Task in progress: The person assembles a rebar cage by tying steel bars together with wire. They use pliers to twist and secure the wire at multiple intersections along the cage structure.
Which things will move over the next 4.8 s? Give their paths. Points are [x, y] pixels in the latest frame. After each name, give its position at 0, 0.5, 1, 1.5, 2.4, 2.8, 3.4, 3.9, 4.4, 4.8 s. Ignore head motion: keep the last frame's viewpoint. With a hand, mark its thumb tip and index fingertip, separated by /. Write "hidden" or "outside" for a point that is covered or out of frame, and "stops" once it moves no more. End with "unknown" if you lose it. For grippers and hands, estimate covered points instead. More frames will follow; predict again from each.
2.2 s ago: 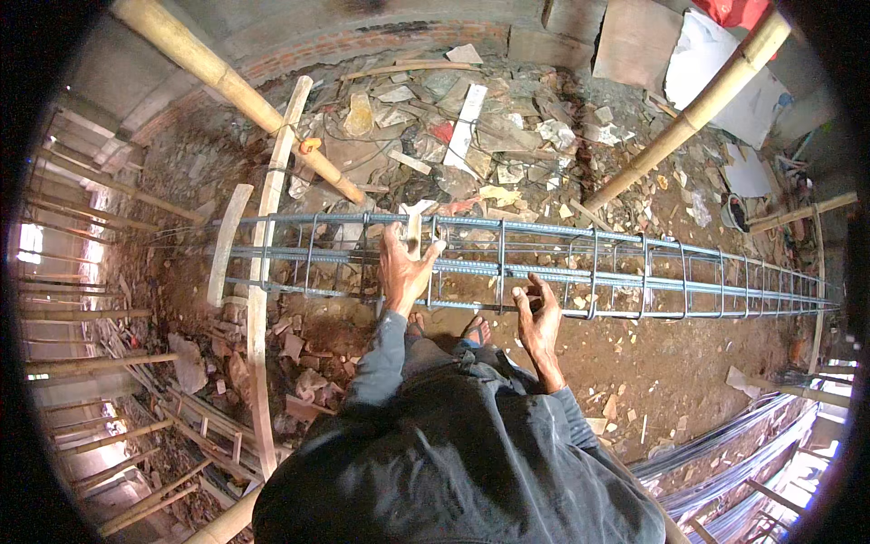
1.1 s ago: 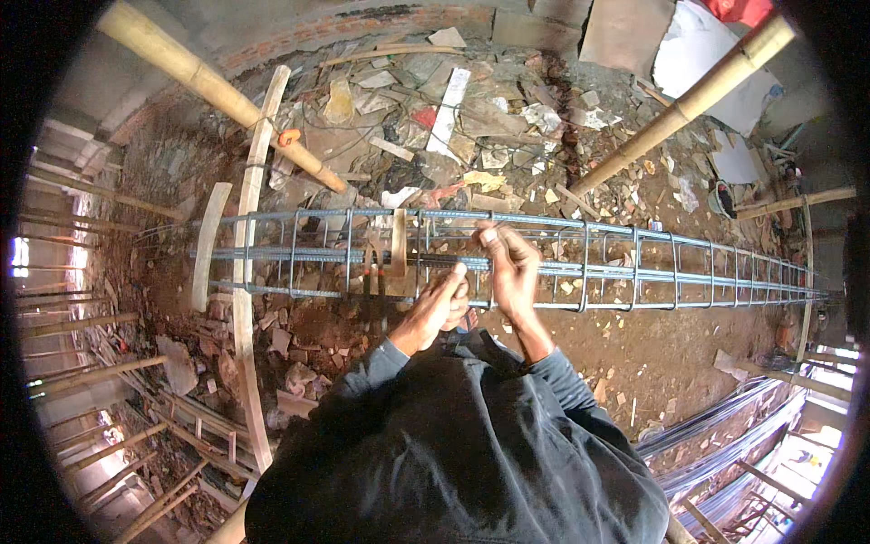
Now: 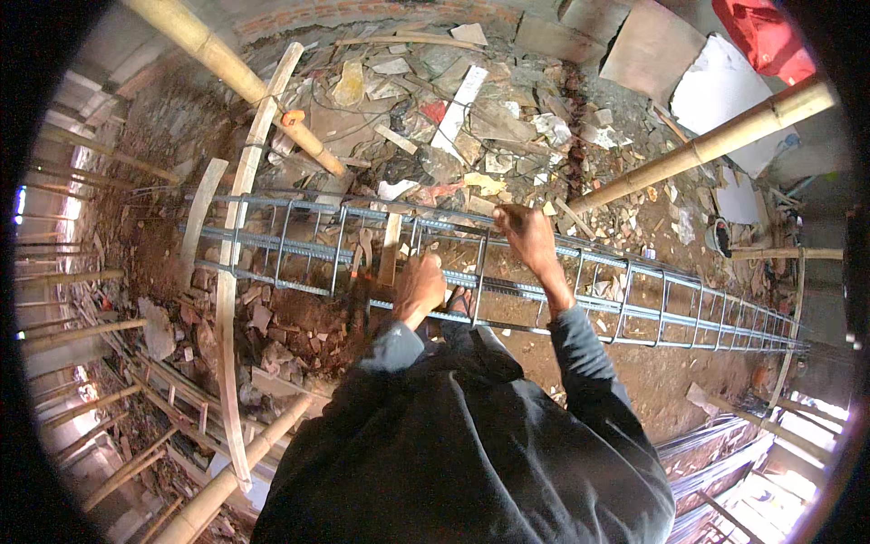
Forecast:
thin tie wire: [469, 238] [466, 226] [486, 228] [488, 233] [491, 235] [489, 233] [485, 230] stops
left hand: [436, 267]/[435, 269] [459, 238]/[461, 239] [489, 248]/[477, 252] [489, 254]/[481, 264] [492, 247]/[481, 255] [489, 246]/[481, 255] [479, 241]/[482, 242] [486, 226]/[482, 224] [488, 196]/[486, 187] [478, 232]/[463, 225]
right hand: [494, 216]/[497, 214] [475, 217]/[474, 216] [494, 207]/[495, 203] [503, 226]/[499, 223] [498, 240]/[502, 228] [492, 245]/[496, 217] [494, 232]/[492, 224] [500, 231]/[497, 226] [504, 233]/[489, 220] [500, 230]/[495, 215]

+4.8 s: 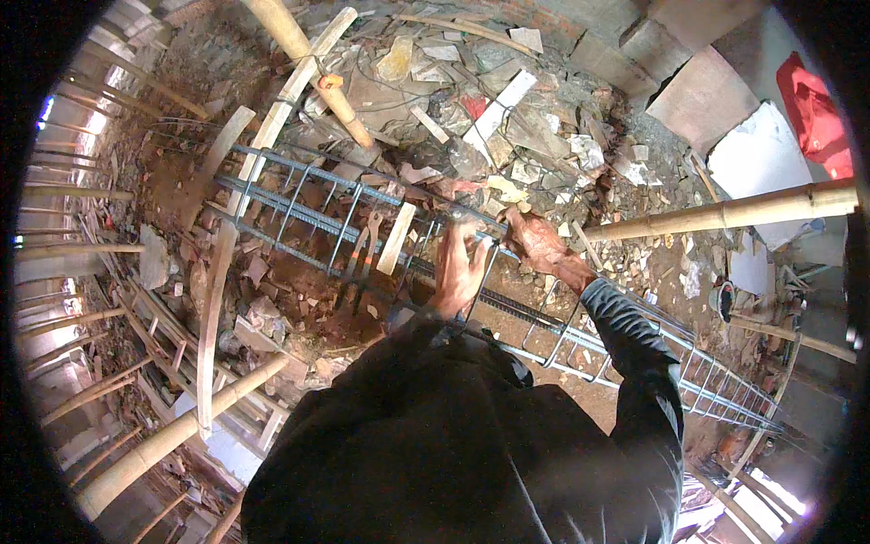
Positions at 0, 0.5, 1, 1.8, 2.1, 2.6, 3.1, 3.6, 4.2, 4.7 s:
orange tape measure: [330, 82] [330, 82] [330, 82] [330, 82] [336, 87] [347, 88] [349, 75] [387, 263] [424, 301] [537, 271]
left hand: [488, 242]/[475, 230] [483, 289]/[472, 271] [381, 272]/[373, 263] [347, 105]/[340, 112] [357, 82]/[332, 87] [344, 81]/[342, 88] [339, 65]/[360, 71] [372, 259]/[388, 256] [421, 289]/[425, 286] [431, 221]/[436, 216]
right hand: [511, 243]/[510, 227] [504, 241]/[519, 213] [419, 254]/[422, 230] [425, 298]/[432, 293] [438, 336]/[450, 328] [428, 322]/[441, 316] [420, 275]/[440, 261] [384, 277]/[401, 257] [424, 310]/[442, 278] [528, 272]/[531, 264]

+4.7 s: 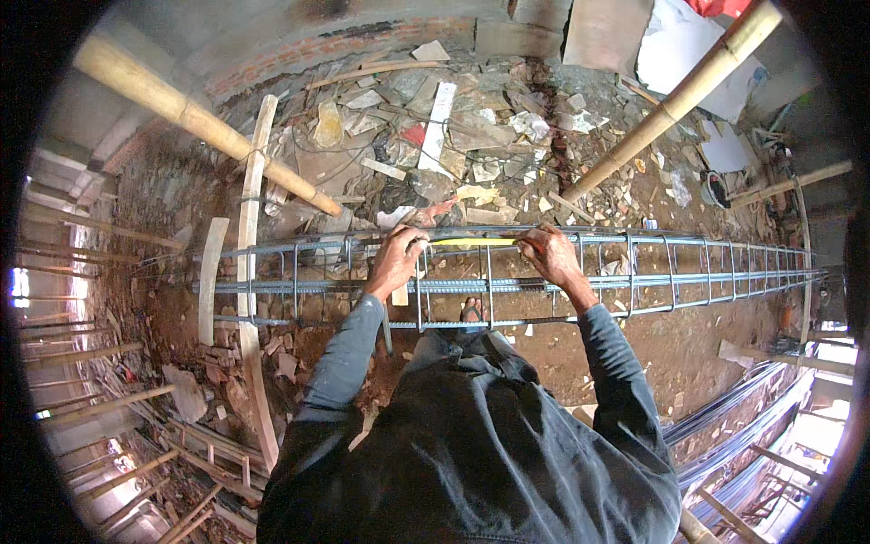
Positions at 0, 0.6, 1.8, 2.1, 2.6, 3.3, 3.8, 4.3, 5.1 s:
orange tape measure: [530, 243] [524, 239] [511, 236] [512, 237] [510, 239] [350, 192] [268, 124] [273, 113] [273, 132]
left hand: [421, 245]/[423, 239] [416, 242]/[421, 237] [413, 236]/[416, 233] [414, 236]/[416, 233] [417, 236]/[419, 232] [392, 321]/[390, 313] [387, 427]/[388, 426] [426, 443]/[429, 443] [408, 436]/[409, 435]
right hand: [524, 249]/[524, 242] [517, 247]/[518, 237] [509, 243]/[508, 234] [508, 245]/[508, 235] [507, 246]/[510, 236] [367, 187]/[366, 181] [270, 131]/[286, 106] [278, 121]/[294, 91] [284, 135]/[292, 107]

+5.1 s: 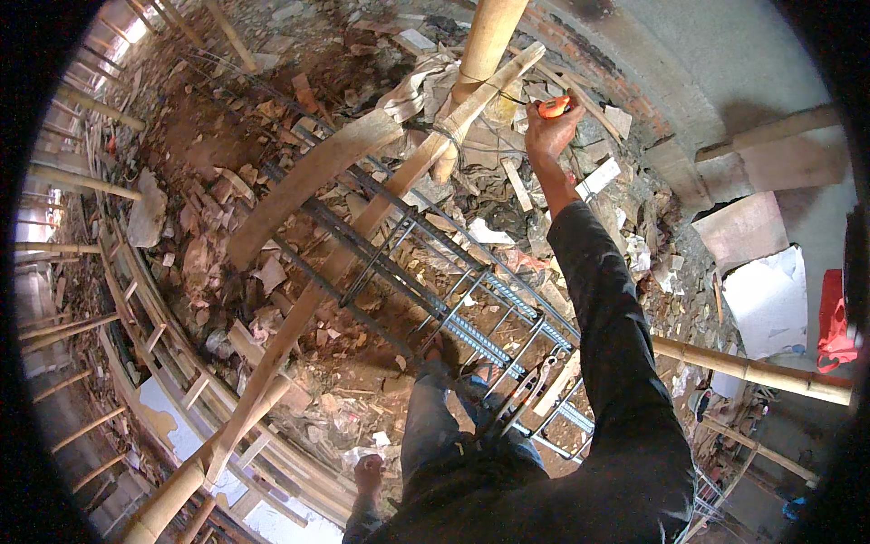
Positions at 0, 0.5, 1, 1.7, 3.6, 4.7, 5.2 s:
orange tape measure: [553, 107] [505, 138] [505, 138] [505, 138] hidden hidden hidden
pliers with orange and black handles: [527, 389] [527, 389] [527, 389] [527, 389] [654, 381] [641, 375] [644, 372]
left hand: [378, 458]/[379, 456] [371, 455]/[371, 451] [402, 423]/[404, 421] [476, 430]/[464, 415] [549, 381]/[546, 370] [569, 383]/[559, 384] [566, 383]/[559, 386]
right hand: [531, 105]/[569, 93] [489, 146]/[486, 141] [638, 298]/[631, 279] [498, 447]/[499, 427] [651, 380]/[651, 370] [653, 383]/[653, 371] [658, 371]/[646, 357]

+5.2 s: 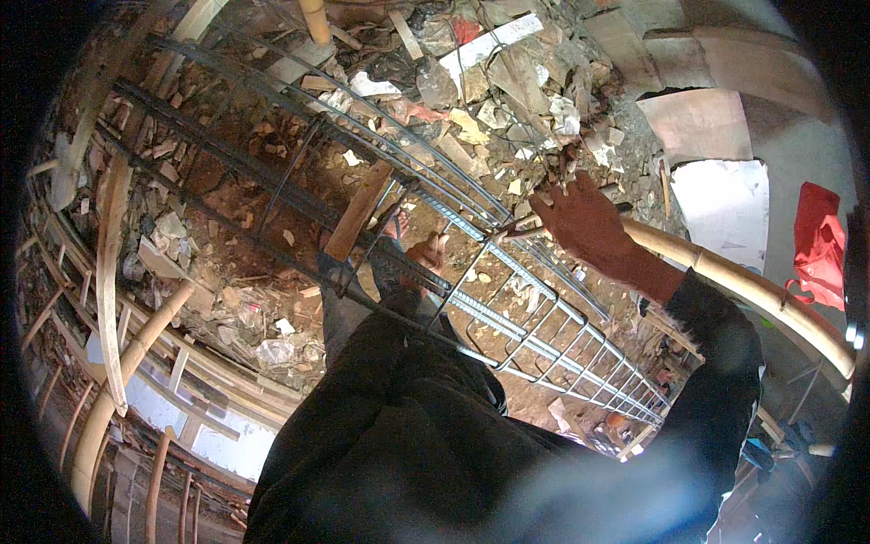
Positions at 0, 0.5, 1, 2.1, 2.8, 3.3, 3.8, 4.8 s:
pliers with orange and black handles: [541, 223] [532, 220] [541, 242] [535, 218] [532, 220] [522, 220] [541, 225] [526, 203]
right hand: [560, 222]/[539, 198] [536, 224]/[537, 210] [554, 271]/[567, 263] [569, 216]/[550, 193] [553, 211]/[548, 195] [538, 217]/[535, 198] [564, 247]/[578, 240] [537, 189]/[532, 176]

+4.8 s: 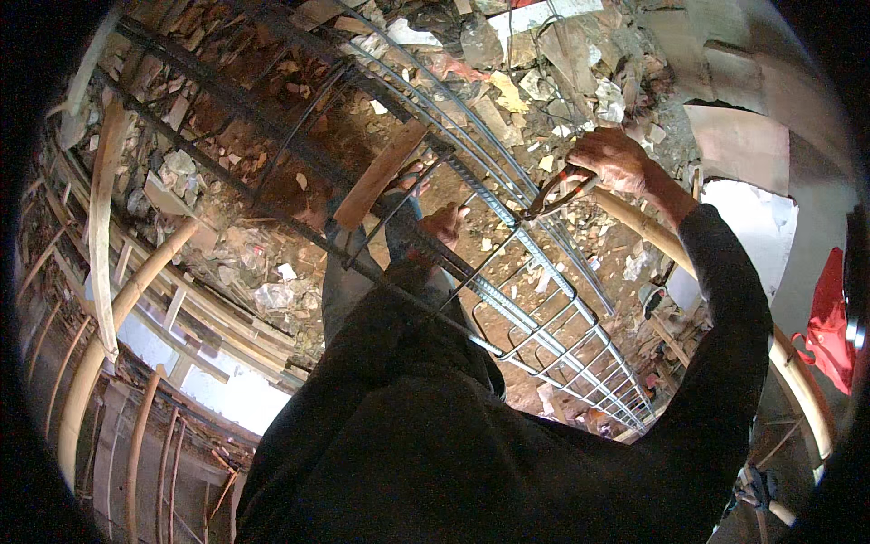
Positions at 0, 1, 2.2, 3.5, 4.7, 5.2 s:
pliers with orange and black handles: [563, 189] [575, 225] [583, 226] [577, 227] [443, 341] [452, 352]
left hand: [462, 214]/[455, 212] [462, 217]/[458, 214] [473, 213]/[461, 212] [467, 214]/[459, 212] [417, 313]/[417, 297] [380, 277]/[382, 269]
right hand: [578, 177]/[576, 162] [613, 242]/[592, 204] [603, 250]/[620, 259] [614, 262]/[612, 252] [426, 382]/[418, 369] [428, 370]/[450, 343]

